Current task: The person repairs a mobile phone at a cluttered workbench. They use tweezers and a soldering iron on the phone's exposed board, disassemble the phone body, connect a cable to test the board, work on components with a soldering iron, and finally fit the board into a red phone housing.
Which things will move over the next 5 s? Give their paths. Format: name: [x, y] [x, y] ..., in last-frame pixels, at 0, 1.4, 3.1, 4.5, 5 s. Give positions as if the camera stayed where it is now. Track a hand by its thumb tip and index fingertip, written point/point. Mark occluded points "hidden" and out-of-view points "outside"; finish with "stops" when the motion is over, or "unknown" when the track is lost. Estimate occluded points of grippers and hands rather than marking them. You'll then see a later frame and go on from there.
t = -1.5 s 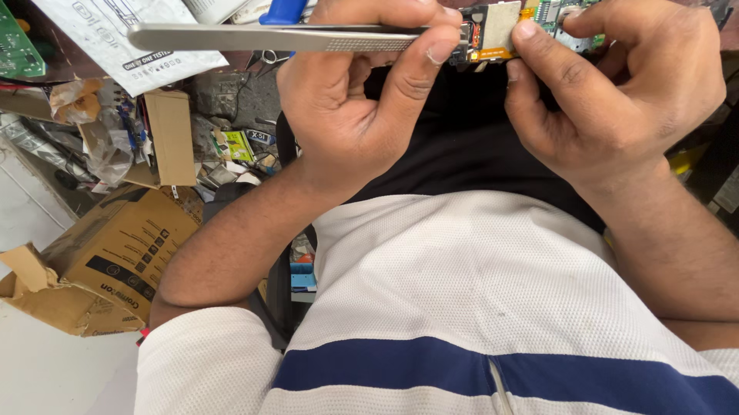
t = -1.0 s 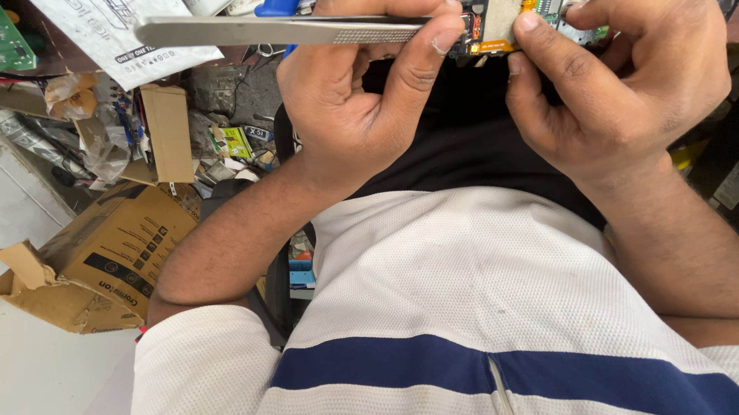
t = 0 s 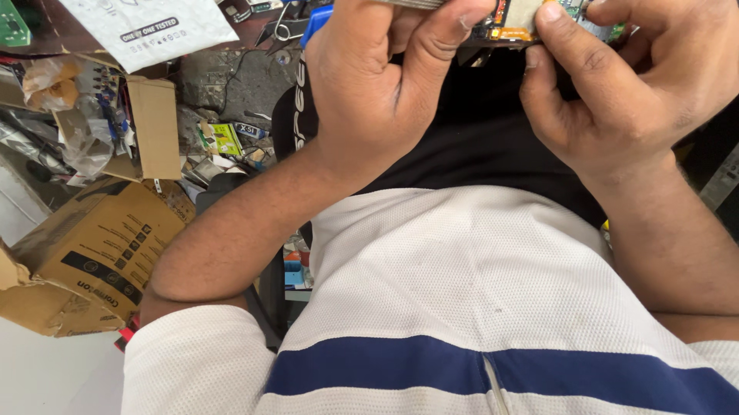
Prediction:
metal tweezers: [404, 2] hidden outside hidden hidden
flux tube with dark blue label: hidden hidden outside [582, 24] [583, 24]
left hand: [467, 12]/outside [459, 9]/[460, 36] outside [472, 10]/[458, 5] [472, 12]/[448, 21]
right hand: [549, 46]/[544, 9] [547, 25]/[549, 13] outside outside/[726, 105] outside/[731, 101]

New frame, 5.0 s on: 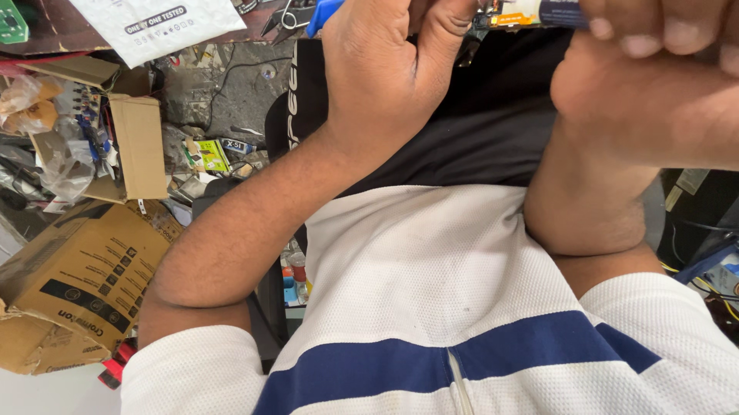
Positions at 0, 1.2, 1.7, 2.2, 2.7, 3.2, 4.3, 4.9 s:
soldering iron: hidden hidden hidden hidden hidden hidden [656, 31] [640, 27]
left hand: outside/[448, 6] outside outside outside outside outside outside outside

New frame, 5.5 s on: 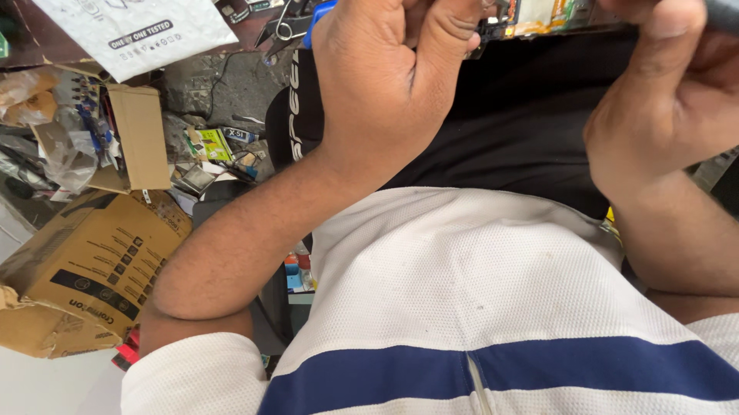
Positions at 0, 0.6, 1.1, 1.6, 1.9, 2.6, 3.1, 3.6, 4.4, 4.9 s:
soldering iron: [718, 14] [665, 47] [656, 51] [671, 47] [677, 47] [668, 63] [663, 63] [657, 64] stops
left hand: outside/[459, 6] outside/[459, 36] outside/[450, 46] outside/[451, 54] outside/[468, 47] outside/[444, 57] [467, 5]/[428, 45] outside/[433, 51] outside/[460, 38] outside/[467, 30]
right hand: [676, 11]/[644, 6] [630, 26]/[645, 26] [619, 28]/[650, 28] [631, 26]/[626, 31] [633, 31]/[621, 44] [604, 37]/[674, 39] [598, 30]/[671, 45] [595, 36]/[666, 46] [585, 37]/[656, 47] [597, 41]/[657, 41]

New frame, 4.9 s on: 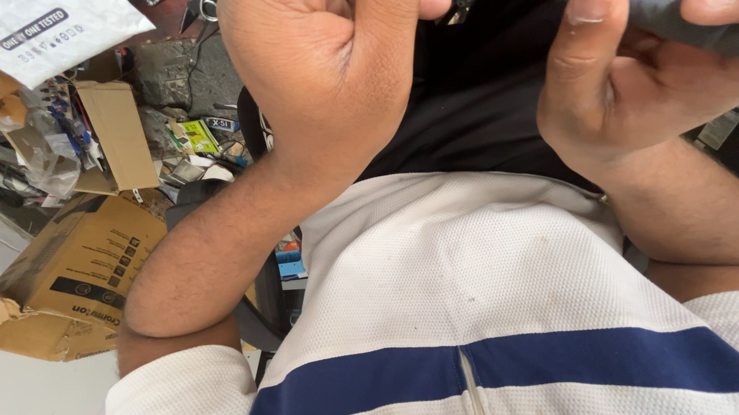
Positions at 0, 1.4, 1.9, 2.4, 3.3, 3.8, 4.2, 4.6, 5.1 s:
metal tweezers: hidden outside outside outside [668, 25] [673, 3] outside outside outside
left hand: outside outside outside outside [485, 34]/outside [471, 10]/outside stops

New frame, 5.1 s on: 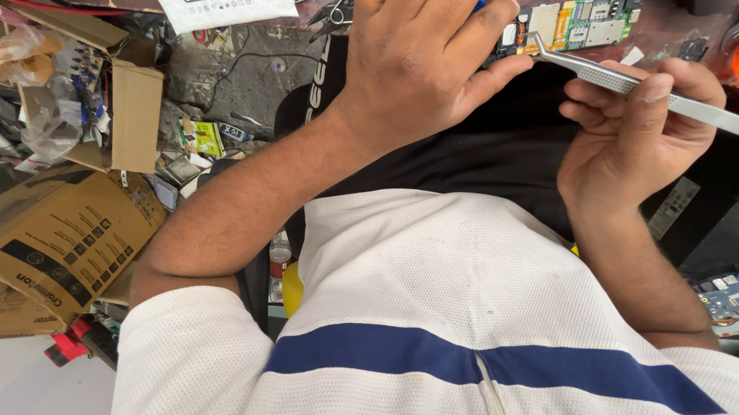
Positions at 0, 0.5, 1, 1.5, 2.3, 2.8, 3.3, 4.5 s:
metal tweezers: [649, 93] [653, 76] [653, 58] [673, 71] [669, 77] [697, 56] [729, 64] [688, 108]
phone circuit board: [569, 27] [567, 27] [562, 31] [560, 28] [550, 25] [562, 20] stops
left hand: [501, 67]/[508, 3] [505, 70]/[510, 1] [506, 72]/[507, 7] [494, 73]/[513, 42] [511, 79]/[511, 11] unknown
right hand: [659, 88]/[658, 71] [656, 73]/[667, 59] [657, 56]/[664, 41] [655, 53]/[673, 36] [646, 60]/[665, 35] [719, 88]/[684, 55] outside/[704, 65] [647, 104]/[693, 87]

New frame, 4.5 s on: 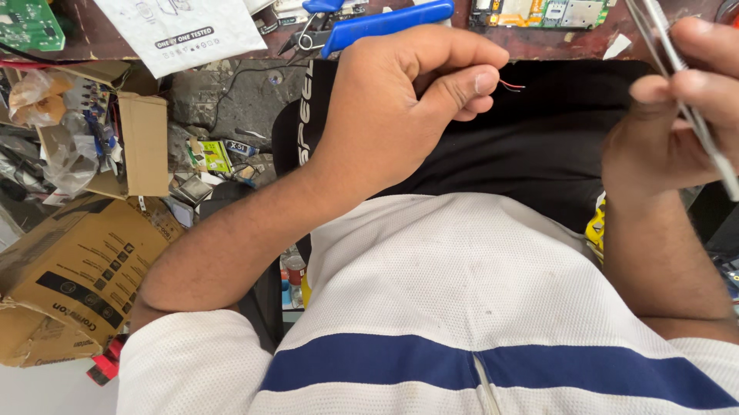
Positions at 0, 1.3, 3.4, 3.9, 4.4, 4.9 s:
metal tweezers: [684, 92] [640, 49] [653, 5] [653, 5] hidden hidden
soldering iron: hidden hidden hidden [685, 20] [639, 60] [614, 70]
tiny component with thin red wires: [503, 83] hidden [485, 26] [492, 24] [490, 15] [491, 16]
left hand: [484, 68]/[499, 50] [476, 42]/[481, 46] [483, 38]/[478, 20] [485, 36]/[468, 35] [484, 29]/[472, 24] [480, 35]/[478, 19]
right hand: [641, 90]/[689, 68] [600, 105]/[632, 35] unknown

